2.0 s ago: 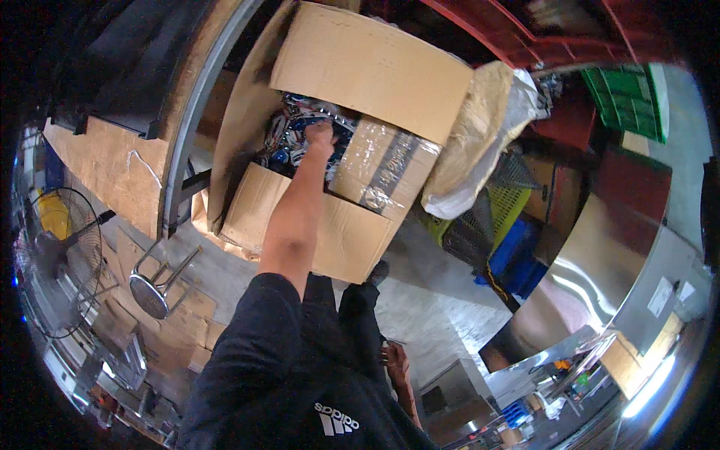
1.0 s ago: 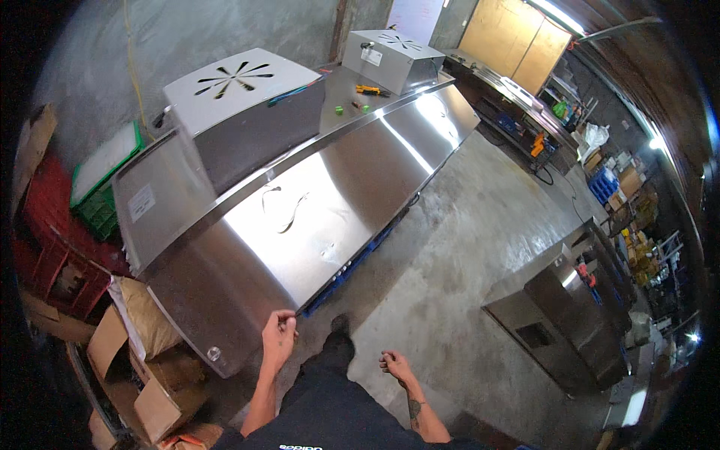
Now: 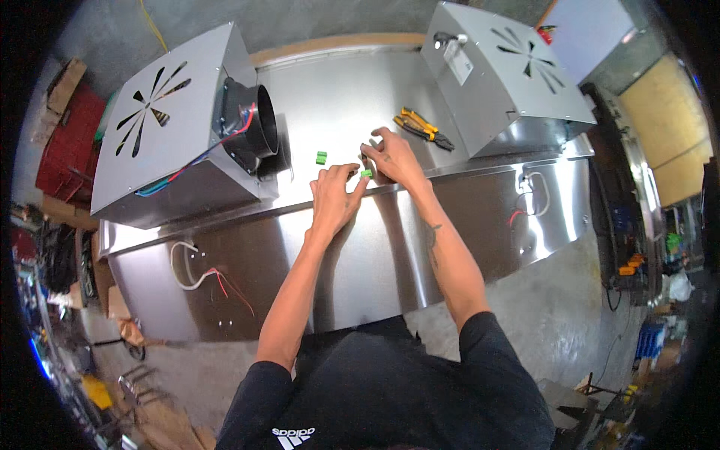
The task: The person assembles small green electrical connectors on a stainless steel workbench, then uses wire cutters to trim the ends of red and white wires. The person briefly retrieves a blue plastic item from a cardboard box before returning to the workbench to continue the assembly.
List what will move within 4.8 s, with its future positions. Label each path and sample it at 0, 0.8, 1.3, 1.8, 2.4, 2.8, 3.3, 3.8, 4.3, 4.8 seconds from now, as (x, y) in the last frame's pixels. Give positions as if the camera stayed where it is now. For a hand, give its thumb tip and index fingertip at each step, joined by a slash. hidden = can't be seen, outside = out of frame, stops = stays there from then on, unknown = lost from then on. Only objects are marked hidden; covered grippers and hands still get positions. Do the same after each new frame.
small dark-handled screwdriver: (366, 159) (380, 142) (377, 147) (375, 153) (372, 159) (369, 162) (369, 146) (366, 147) stops
right hand: (367, 148)/(377, 136) (375, 142)/(374, 130) (371, 157)/(369, 136) (367, 164)/(366, 143) (364, 168)/(364, 147) (365, 168)/(363, 150) (361, 151)/(362, 134) (356, 151)/(356, 136) (355, 149)/(354, 138) (354, 150)/(350, 140)

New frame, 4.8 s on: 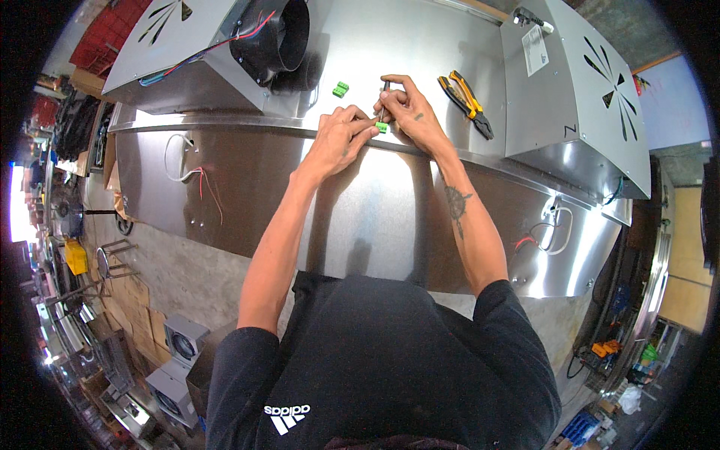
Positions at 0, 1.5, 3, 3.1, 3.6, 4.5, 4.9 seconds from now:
small dark-handled screwdriver: (385, 94) (382, 97) (368, 114) (369, 112) (367, 100) (391, 106) hidden
left hand: (374, 133)/(372, 127) (374, 133)/(371, 129) (376, 140)/(372, 130) (377, 139)/(371, 129) (385, 136)/(376, 124) (386, 144)/(381, 121) (386, 145)/(380, 122)
right hand: (379, 95)/(381, 83) (377, 92)/(379, 85) (373, 100)/(371, 100) (364, 104)/(366, 102) (372, 106)/(367, 93) (390, 114)/(389, 97) (388, 120)/(392, 111)

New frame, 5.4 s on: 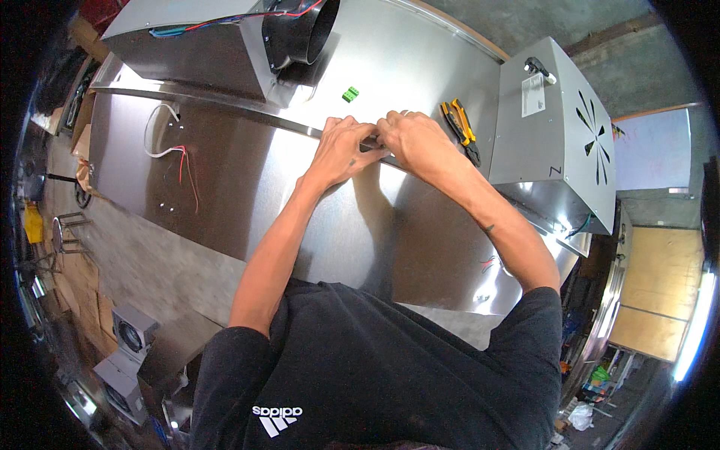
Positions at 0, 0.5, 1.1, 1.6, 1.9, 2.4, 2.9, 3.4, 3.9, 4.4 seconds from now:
small green terminal connector: (389, 143) (393, 144) (397, 143) (401, 142) (399, 142) (399, 142) (406, 142) (394, 144) (393, 144) (389, 134)
small dark-handled screwdriver: hidden hidden hidden (400, 142) (399, 143) (399, 145) (405, 138) (403, 133) (402, 128) (454, 92)
left hand: (384, 154)/(377, 137) (390, 152)/(388, 135) (393, 151)/(390, 139) (406, 155)/(402, 144) (406, 157)/(406, 142) (407, 156)/(405, 143) (405, 153)/(403, 145) (392, 153)/(387, 142) (386, 151)/(381, 136) (382, 140)/(381, 123)
right hand: (389, 139)/(393, 133) (401, 133)/(400, 127) (405, 126)/(403, 120) (413, 131)/(417, 128) (416, 133)/(414, 127) (415, 134)/(404, 121) (413, 122)/(400, 108) (394, 125)/(382, 107) (395, 122)/(378, 106) (442, 89)/(443, 93)

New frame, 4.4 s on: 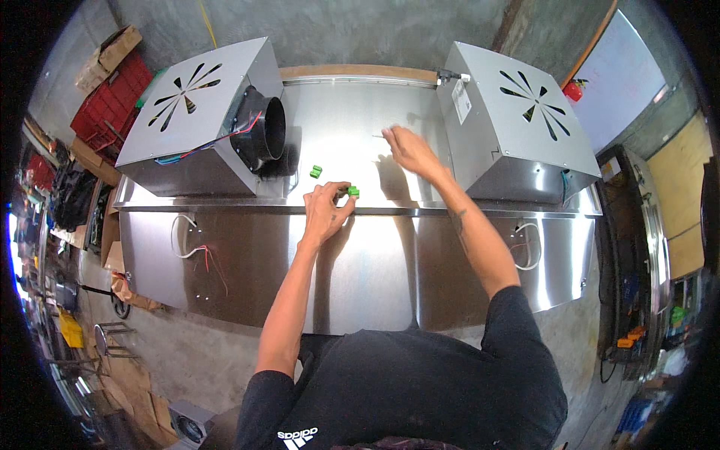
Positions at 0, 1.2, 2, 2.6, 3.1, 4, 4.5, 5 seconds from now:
small green terminal connector: (353, 191) (333, 181) stops
small dark-handled screwdriver: (384, 136) (381, 182) stops
yellow and black pliers: hidden (335, 165) (160, 258) (80, 260) (120, 246) (150, 251) (51, 323) (49, 328)
left hand: (353, 199)/(349, 186) (196, 262)/(195, 247) (198, 246)/(205, 250) (192, 252)/(200, 256) (202, 254)/(209, 256) (198, 246)/(208, 247) (190, 237)/(199, 236) (195, 237)/(203, 237)
right hand: (383, 138)/(388, 140) (416, 156)/(428, 144) (279, 245)/(293, 235) (198, 238)/(210, 233) (218, 240)/(229, 235) (224, 254)/(236, 254) (211, 258)/(204, 245) (204, 253)/(210, 239)

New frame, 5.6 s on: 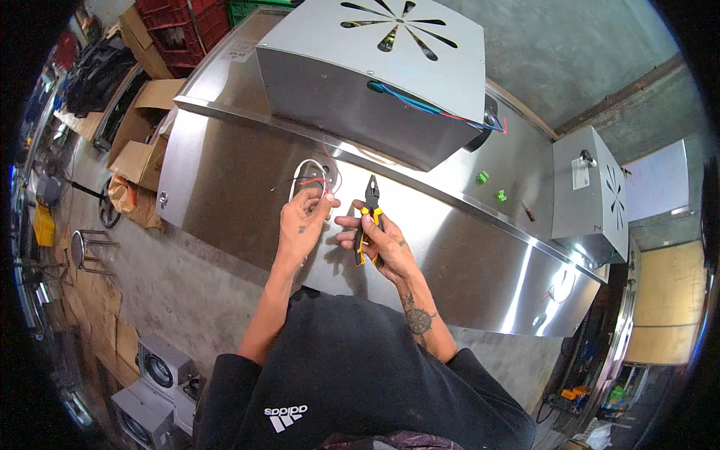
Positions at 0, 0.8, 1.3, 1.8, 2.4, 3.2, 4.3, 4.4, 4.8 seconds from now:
yellow and black pliers: (369, 217) (373, 224) (355, 221) (351, 222) (352, 216) (349, 213) stops
left hand: (329, 196)/(328, 195) (329, 194)/(331, 195) (341, 207)/(337, 202) (340, 213)/(333, 206) (342, 212)/(337, 202) (338, 207)/(332, 197) stops
right hand: (366, 214)/(353, 205) (366, 225)/(353, 218) (346, 234)/(343, 237) (343, 233)/(349, 236) (342, 224)/(347, 230) (338, 218)/(342, 212) stops

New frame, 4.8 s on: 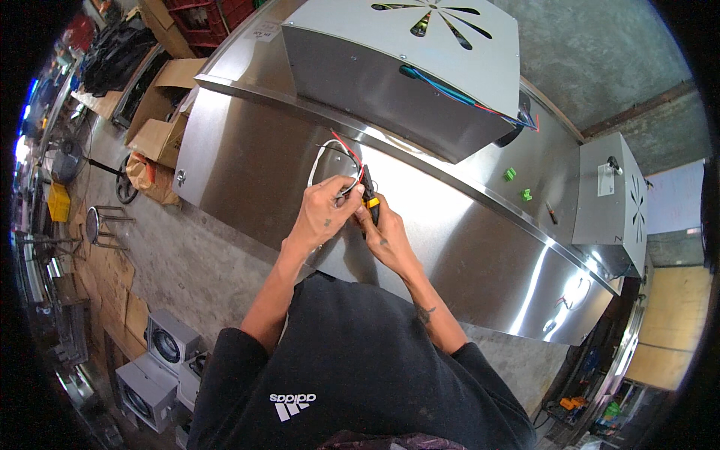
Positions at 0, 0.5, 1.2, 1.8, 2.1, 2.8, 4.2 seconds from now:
yellow and black pliers: (370, 198) (414, 187) (495, 193) (397, 165) (421, 180) (407, 184) (384, 201)
white cable with red and white wires: (339, 166) (331, 162) (339, 160) (347, 172) (351, 174) (351, 168) (348, 175)
short black wire piece: hidden (404, 142) (485, 164) (493, 172) stops
left hand: (359, 190)/(355, 184) (347, 182)/(343, 185) (359, 189)/(360, 189) (364, 198)/(364, 199) (369, 192)/(368, 189) (368, 178)/(368, 178) (375, 191)/(369, 183)
right hand: (359, 205)/(364, 203) (404, 193)/(410, 194) (485, 196)/(487, 206) (374, 176)/(385, 169) (393, 177)/(404, 173) (394, 180)/(393, 175) (375, 210)/(378, 214)

